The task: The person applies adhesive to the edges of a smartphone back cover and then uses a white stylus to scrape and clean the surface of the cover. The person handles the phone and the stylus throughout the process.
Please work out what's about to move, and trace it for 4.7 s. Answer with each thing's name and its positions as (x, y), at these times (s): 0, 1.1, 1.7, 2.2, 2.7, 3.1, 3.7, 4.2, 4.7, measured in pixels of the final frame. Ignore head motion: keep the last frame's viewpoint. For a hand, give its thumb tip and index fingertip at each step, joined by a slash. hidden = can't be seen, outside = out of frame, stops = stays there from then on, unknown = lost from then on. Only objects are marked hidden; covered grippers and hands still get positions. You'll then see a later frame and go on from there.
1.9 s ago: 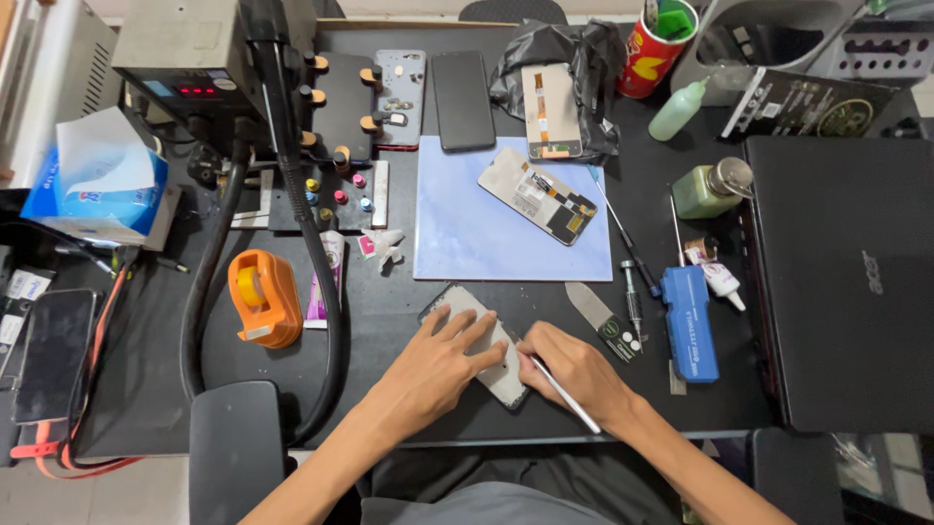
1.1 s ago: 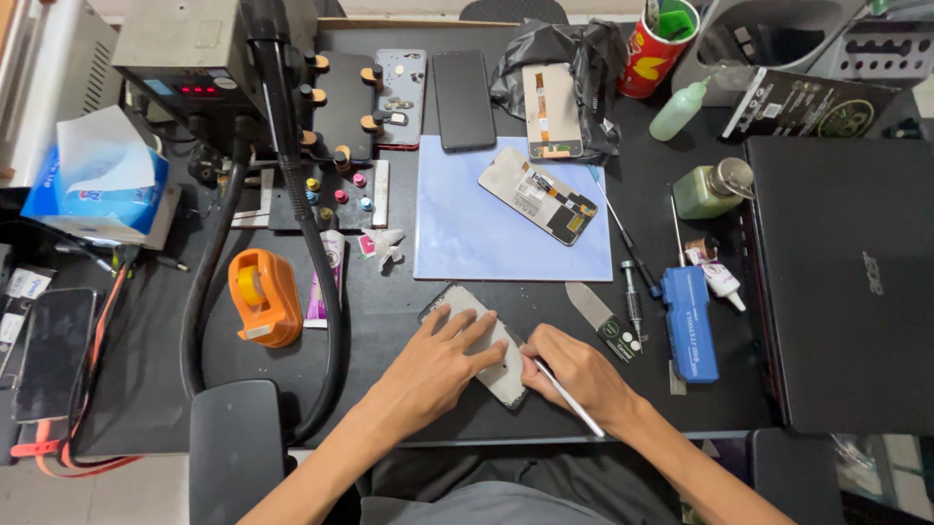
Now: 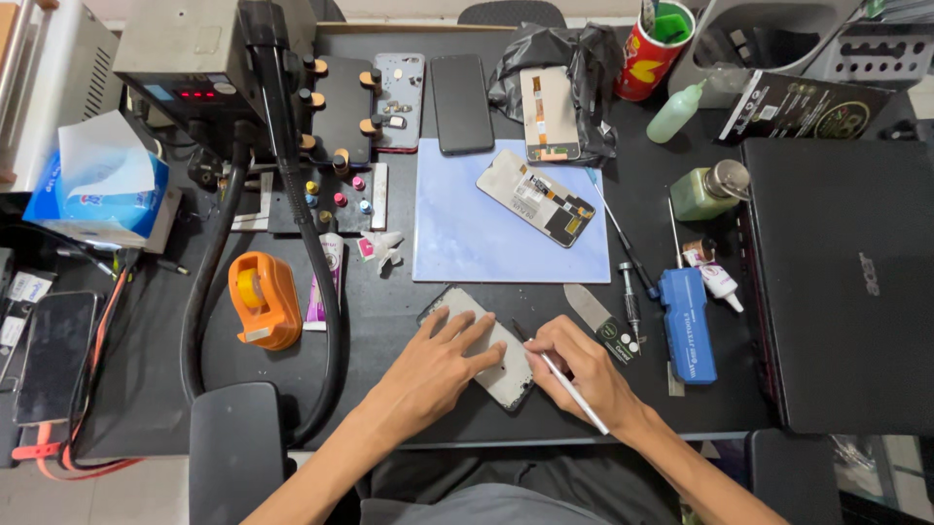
gray phone cover with black edges: (480, 347) (477, 350) (478, 350) (483, 352) (491, 364) stops
white stylus scraper: (563, 379) (562, 389) (562, 390) (571, 394) (582, 409) (576, 411) (573, 418) (562, 405) (559, 401)
left hand: (465, 372)/(500, 346) (465, 371)/(499, 347) (467, 371)/(501, 346) (459, 377)/(504, 349) (467, 384)/(514, 367) stops
right hand: (532, 361)/(532, 345) (526, 367)/(534, 354) (522, 367)/(530, 352) (532, 368)/(538, 352) (539, 380)/(549, 372) (535, 380)/(544, 369) (533, 382)/(544, 374) (529, 375)/(539, 367) (526, 371)/(536, 363)

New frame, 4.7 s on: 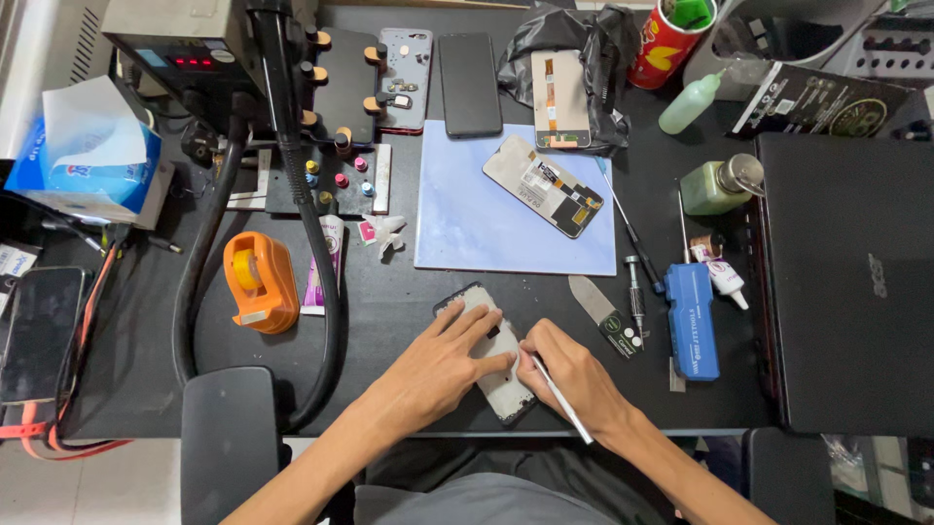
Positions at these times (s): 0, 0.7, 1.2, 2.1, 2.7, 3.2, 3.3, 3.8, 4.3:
right hand: (524, 361)/(534, 353) (520, 360)/(536, 353) (519, 359)/(533, 352) (522, 357)/(536, 348) (525, 360)/(534, 349) (520, 355)/(532, 347) (521, 351)/(533, 343) (523, 350)/(531, 341) (521, 347)/(523, 337)

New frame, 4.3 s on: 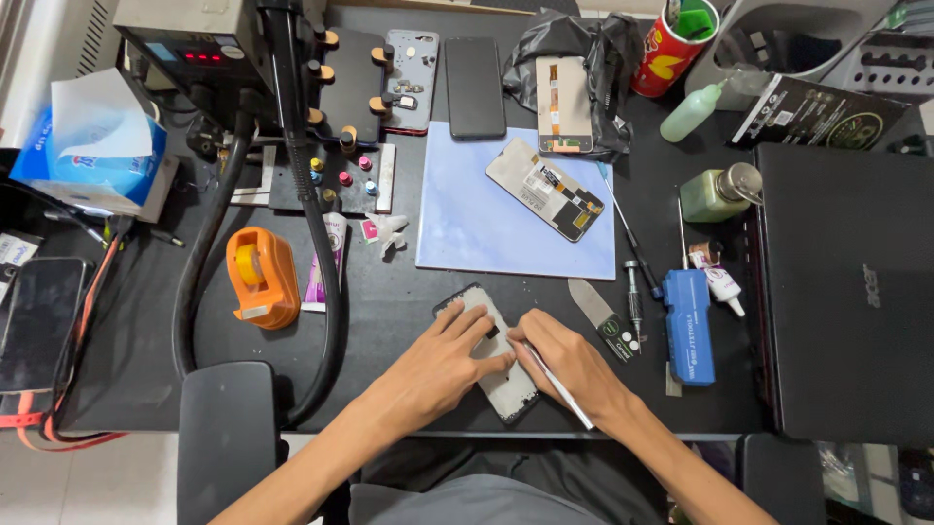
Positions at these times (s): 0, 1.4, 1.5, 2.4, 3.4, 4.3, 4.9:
gray phone cover with black edges: (487, 353) (500, 338) (504, 341) (485, 337) (484, 348) (506, 364) (489, 350)
white stylus scraper: (555, 381) (525, 316) (528, 316) (562, 280) (572, 373) (583, 348) (576, 344)
left hand: (470, 372)/(510, 355) (484, 362)/(509, 337) (487, 362)/(517, 339) (466, 359)/(506, 337) (448, 368)/(502, 343) (490, 409)/(528, 372) (476, 377)/(514, 351)
right hand: (519, 349)/(521, 339) (506, 296)/(517, 291) (512, 300)/(525, 294) (542, 257)/(556, 262) (545, 352)/(546, 335) (534, 345)/(531, 339) (554, 326)/(546, 314)

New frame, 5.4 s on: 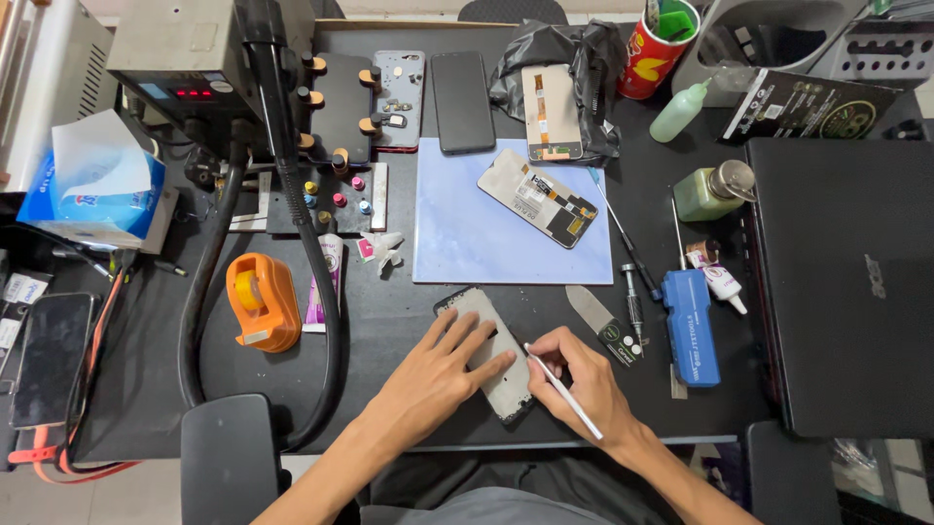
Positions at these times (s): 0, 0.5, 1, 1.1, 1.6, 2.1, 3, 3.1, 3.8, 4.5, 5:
gray phone cover with black edges: (487, 356) (488, 357) (486, 356) (485, 355) (490, 355) (488, 355) (491, 364) stops
left hand: (469, 379)/(510, 349) (462, 382)/(512, 351) (460, 382)/(512, 352) (461, 380)/(512, 351) (464, 380)/(512, 350) (466, 379)/(512, 350) (467, 387)/(514, 354) (478, 391)/(508, 352) (478, 391)/(507, 353) (478, 389)/(508, 352) (486, 387)/(510, 350)

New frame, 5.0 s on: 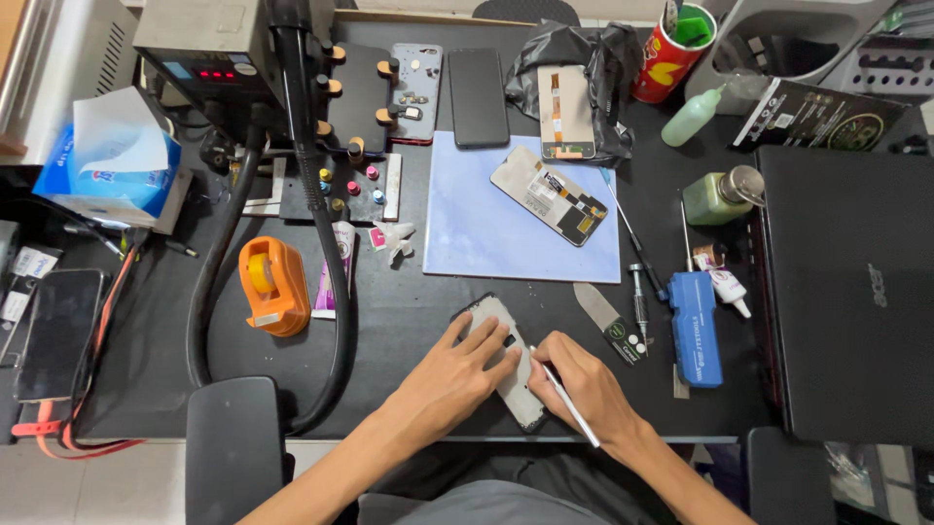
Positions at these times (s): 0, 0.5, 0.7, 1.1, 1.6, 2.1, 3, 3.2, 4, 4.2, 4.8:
white stylus scraper: (562, 394) (555, 383) (562, 390) (560, 389) (556, 385) (577, 373) (567, 389) (562, 390) (561, 377) (567, 385) (565, 384)
left hand: (487, 382)/(513, 346) (483, 382)/(511, 346) (486, 382)/(514, 345) (487, 381)/(511, 347) (480, 383)/(509, 347) (495, 384)/(518, 350) (467, 376)/(515, 351) stops

